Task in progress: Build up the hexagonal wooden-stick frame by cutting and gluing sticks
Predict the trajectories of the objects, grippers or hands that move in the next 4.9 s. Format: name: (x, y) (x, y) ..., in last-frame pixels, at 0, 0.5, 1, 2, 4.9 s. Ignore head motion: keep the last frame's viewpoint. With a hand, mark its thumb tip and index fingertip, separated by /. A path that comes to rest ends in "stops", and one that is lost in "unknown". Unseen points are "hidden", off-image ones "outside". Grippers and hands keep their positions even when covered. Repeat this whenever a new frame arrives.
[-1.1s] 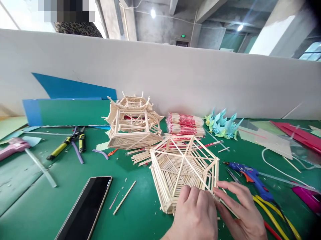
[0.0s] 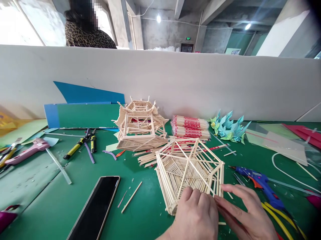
thin wooden stick: (132, 197) (132, 197) (132, 197) (133, 195) (181, 206)
left hand: (212, 204)/(211, 208) (210, 206)/(211, 208) (208, 208)/(209, 209) (129, 192)/(130, 195) (166, 221)/(171, 224)
right hand: (223, 204)/(214, 197) (224, 205)/(213, 197) (223, 203)/(214, 199) (257, 218)/(261, 211) (213, 220)/(210, 202)

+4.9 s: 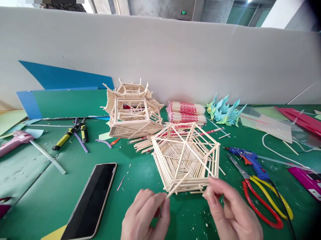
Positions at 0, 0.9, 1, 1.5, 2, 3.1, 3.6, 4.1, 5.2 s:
thin wooden stick: (178, 185) (168, 184) (168, 184) (169, 182) (171, 181) (174, 176) (172, 181) (172, 184) (167, 192)
left hand: (164, 200)/(168, 202) (160, 200)/(165, 201) (161, 200)/(166, 199) (164, 196)/(169, 190) (164, 195)/(170, 191) (167, 193)/(171, 182) (168, 192)/(173, 185) (168, 192)/(174, 185) (167, 194)/(169, 183)
right hand: (209, 196)/(206, 180) (182, 184)/(171, 175) (181, 185)/(172, 175) (180, 188)/(171, 175) (181, 186)/(171, 176) (183, 189)/(174, 176) (180, 192)/(170, 179) stops

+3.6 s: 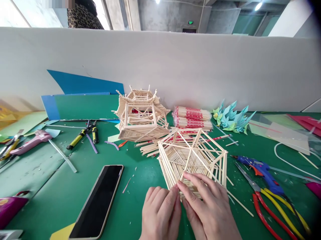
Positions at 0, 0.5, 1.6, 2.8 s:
thin wooden stick: (179, 185) (179, 188) (174, 196) (177, 190)
left hand: (175, 197)/(180, 190) (175, 197)/(181, 190) (173, 199)/(176, 188) (171, 201)/(175, 208)

